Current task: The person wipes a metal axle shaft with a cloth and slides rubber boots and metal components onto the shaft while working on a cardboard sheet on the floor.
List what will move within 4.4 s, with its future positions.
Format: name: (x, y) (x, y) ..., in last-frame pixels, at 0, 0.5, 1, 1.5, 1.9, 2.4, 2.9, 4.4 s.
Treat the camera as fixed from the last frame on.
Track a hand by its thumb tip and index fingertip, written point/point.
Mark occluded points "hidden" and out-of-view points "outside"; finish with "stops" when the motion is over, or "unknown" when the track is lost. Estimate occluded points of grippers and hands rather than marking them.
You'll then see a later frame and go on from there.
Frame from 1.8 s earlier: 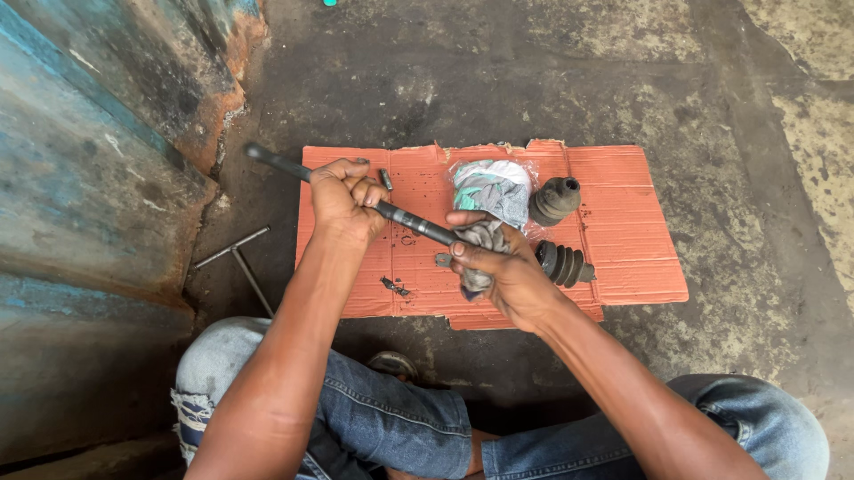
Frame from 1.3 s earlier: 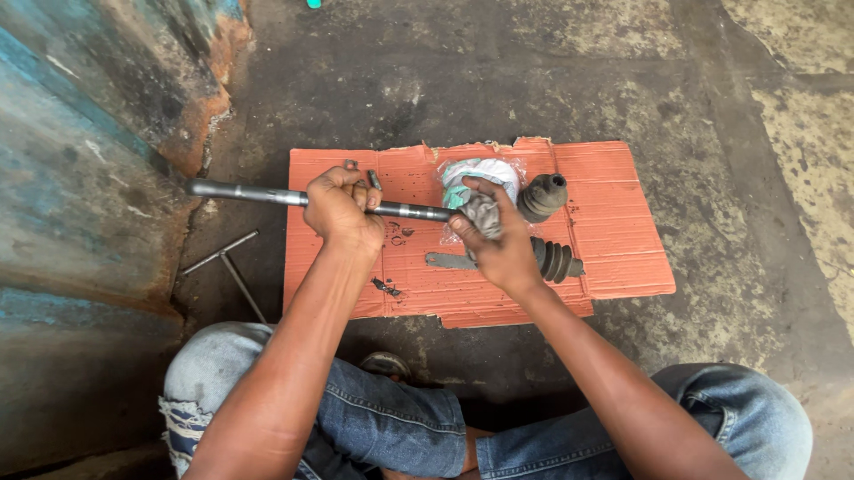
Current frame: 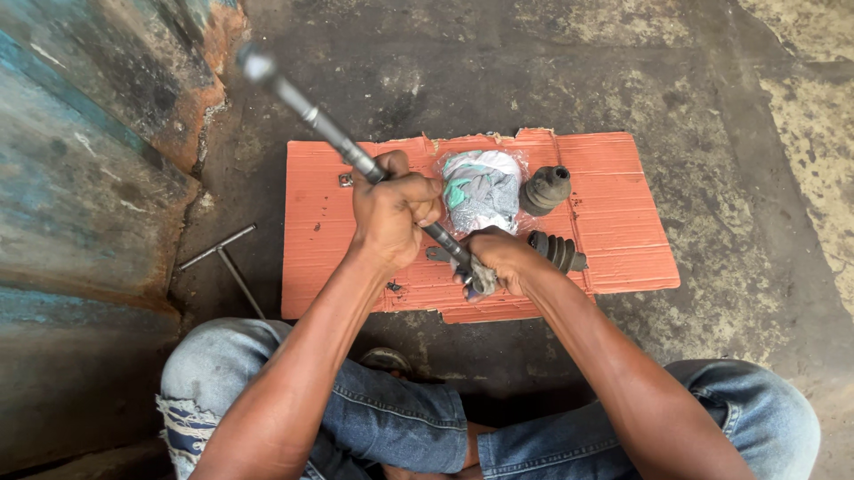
metal axle shaft: (390, 184) (336, 180) (329, 189) (342, 186) (319, 181) (330, 194) (337, 201) (311, 181)
dirty grey cloth: (480, 271) (494, 254) (459, 248) (457, 273) (499, 244) (467, 274) (481, 251) (454, 249)
left hand: (428, 185)/(387, 193) (343, 151)/(308, 163) (319, 154)/(291, 173) (361, 165)/(322, 173) (330, 156)/(290, 173) (317, 153)/(289, 170) (306, 150)/(296, 174) (325, 156)/(298, 171)
right hand: (462, 248)/(452, 264) (478, 240)/(485, 221) (464, 253)/(442, 215) (445, 254)/(443, 242) (487, 237)/(484, 217) (467, 265)/(457, 249) (487, 243)/(473, 217) (451, 262)/(452, 239)

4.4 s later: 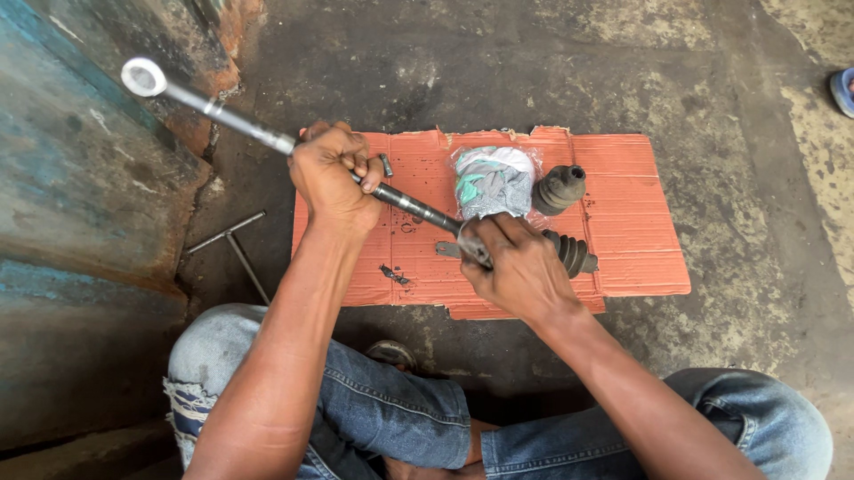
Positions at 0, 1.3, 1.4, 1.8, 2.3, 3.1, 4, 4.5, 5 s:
metal axle shaft: (336, 168) (315, 173) (325, 178) (335, 184) (323, 181) (320, 180) (352, 189) (356, 198) (354, 188)
dirty grey cloth: (475, 244) (514, 241) (514, 235) (488, 247) (474, 310) (537, 195) (486, 238) (467, 278) (506, 240)
left hand: (351, 143)/(324, 157) (312, 139)/(303, 152) (314, 139)/(304, 153) (317, 148)/(306, 165) (301, 153)/(293, 165) (300, 140)/(296, 152) (345, 145)/(335, 154) (361, 150)/(359, 152) (361, 145)/(348, 152)
right hand: (471, 257)/(473, 234) (527, 223)/(512, 209) (533, 214)/(518, 198) (486, 234)/(471, 218) (463, 290)/(454, 282) (538, 192)/(535, 177) (496, 263)/(468, 207) (459, 286)/(441, 269) (502, 227)/(500, 213)

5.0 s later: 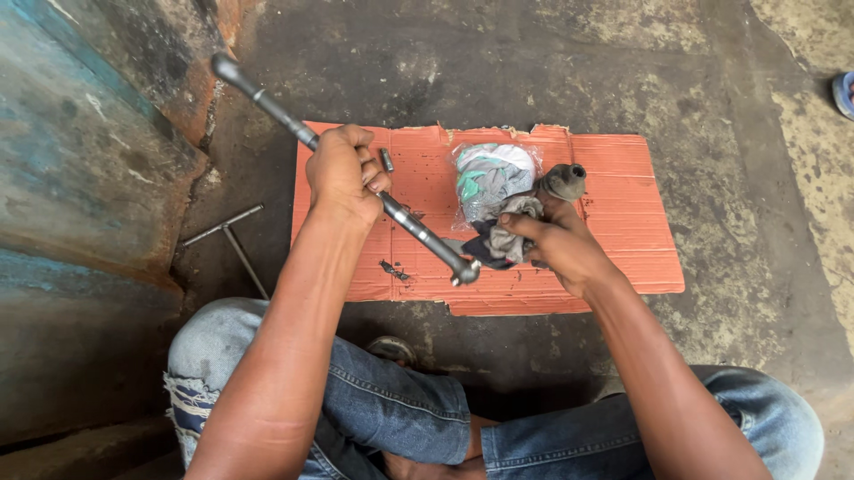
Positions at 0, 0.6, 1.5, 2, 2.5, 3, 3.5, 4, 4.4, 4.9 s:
metal axle shaft: (358, 179) (351, 182) (366, 191) (364, 194) (360, 190) (338, 181) (349, 189) (386, 191) (356, 184) (340, 171)
dirty grey cloth: (508, 233) (484, 239) (498, 225) (491, 260) (482, 239) (515, 215) (500, 222) (499, 253) (504, 233) (528, 195)
left hand: (365, 135)/(353, 142) (354, 142)/(351, 141) (364, 142)/(349, 150) (372, 150)/(355, 156) (376, 154)/(366, 154) (335, 142)/(327, 145) (344, 153)/(337, 154) (379, 142)/(352, 160) (345, 139)/(324, 163) (325, 130)/(326, 159)
right hand: (505, 220)/(502, 207) (465, 252)/(462, 222) (500, 265)/(486, 206) (497, 286)/(465, 248) (471, 261)/(470, 242) (511, 204)/(497, 203) (473, 232)/(480, 186) (503, 256)/(453, 201) (511, 210)/(489, 215) (516, 218)/(534, 182)

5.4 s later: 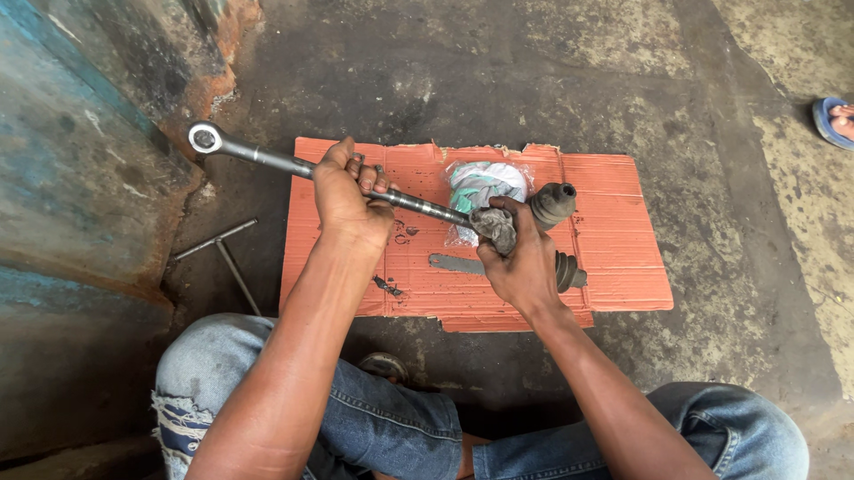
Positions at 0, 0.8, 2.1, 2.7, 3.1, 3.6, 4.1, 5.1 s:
metal axle shaft: (355, 184) (348, 183) (357, 187) (340, 174) (398, 190) (366, 213) (346, 214) (385, 250)
dirty grey cloth: (494, 228) (539, 218) (495, 230) (550, 201) (545, 216) (507, 269) (465, 328) (486, 264)
left hand: (348, 141)/(347, 169) (341, 133)/(332, 178) (330, 138)/(323, 171) (356, 146)/(335, 169) (440, 188)/(419, 195) (386, 224)/(382, 228) (401, 218)/(373, 217) (461, 229)/(410, 258)
right hand: (489, 243)/(498, 202) (534, 225)/(536, 204) (510, 222)/(496, 220) (561, 192)/(543, 199) (552, 211)/(545, 192) (529, 245)/(523, 233) (473, 311)/(461, 298) (506, 218)/(507, 212)

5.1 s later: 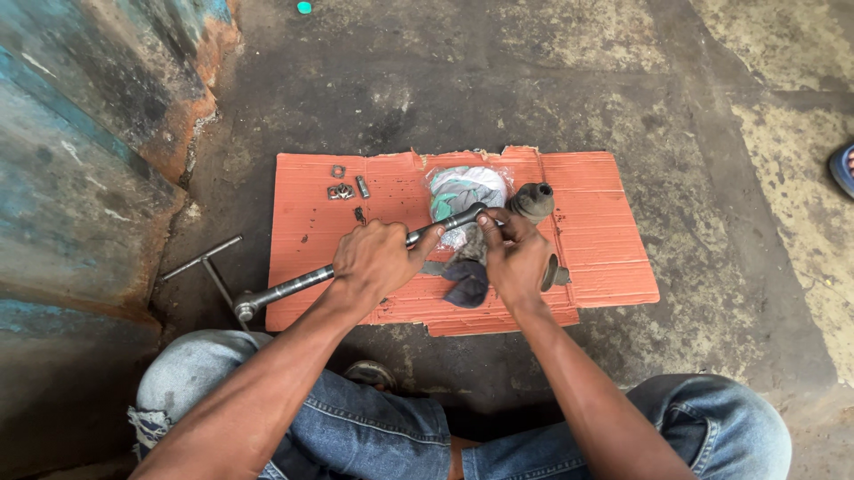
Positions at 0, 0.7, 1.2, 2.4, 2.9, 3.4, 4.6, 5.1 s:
metal axle shaft: (367, 259) (368, 262) (365, 259) (370, 256) (371, 263) (373, 257) (340, 229) (367, 239)
dirty grey cloth: (468, 268) (462, 263) (458, 260) (463, 256) (467, 259) (478, 265) (435, 190) (456, 219)
left hand: (440, 235)/(392, 265) (445, 241)/(401, 262) (442, 237)/(397, 262) (448, 239)/(402, 263) (449, 246)/(401, 268) (445, 249)/(403, 257) (403, 193)/(362, 235) (429, 207)/(390, 244)
right hand: (485, 221)/(486, 215) (490, 232)/(495, 209) (481, 236)/(488, 222) (494, 231)/(492, 220) (496, 233)/(507, 208) (504, 230)/(497, 222) (468, 260)/(476, 228) (449, 240)/(450, 237)

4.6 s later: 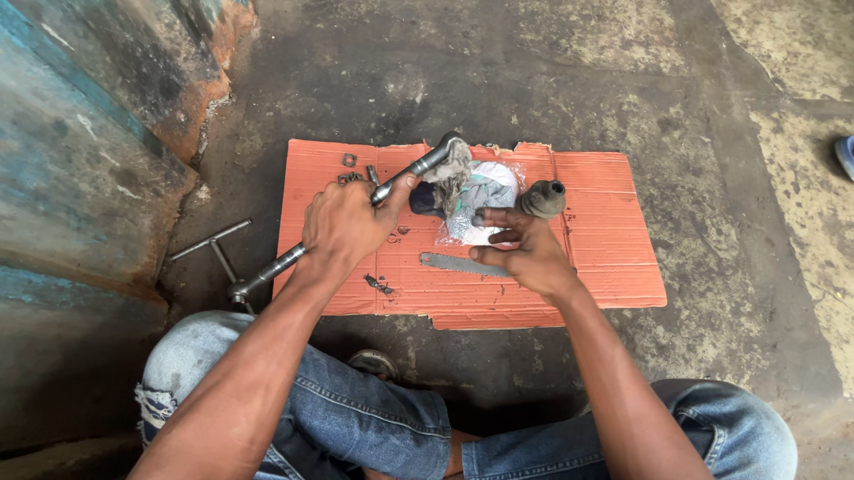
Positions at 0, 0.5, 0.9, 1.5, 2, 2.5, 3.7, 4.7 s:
metal axle shaft: (347, 219) (374, 229) (348, 219) (345, 221) (342, 229) (348, 233) (364, 233) (321, 221)
dirty grey cloth: (443, 183) (464, 213) (465, 196) (464, 189) (484, 189) (518, 195) (541, 192) (530, 219)
left hand: (412, 185)/(369, 226) (438, 199)/(397, 235) (401, 177)/(373, 221) (403, 176)/(371, 218) (406, 187)/(372, 235) (410, 193)/(374, 235) (438, 209)/(390, 249) (386, 203)/(357, 227)
right hand: (475, 254)/(484, 222) (456, 234)/(457, 231) (489, 223)/(499, 186) (495, 233)/(487, 191) (514, 211)/(524, 203) (547, 192)/(539, 199) (566, 195)/(552, 195) (544, 219)/(548, 201)

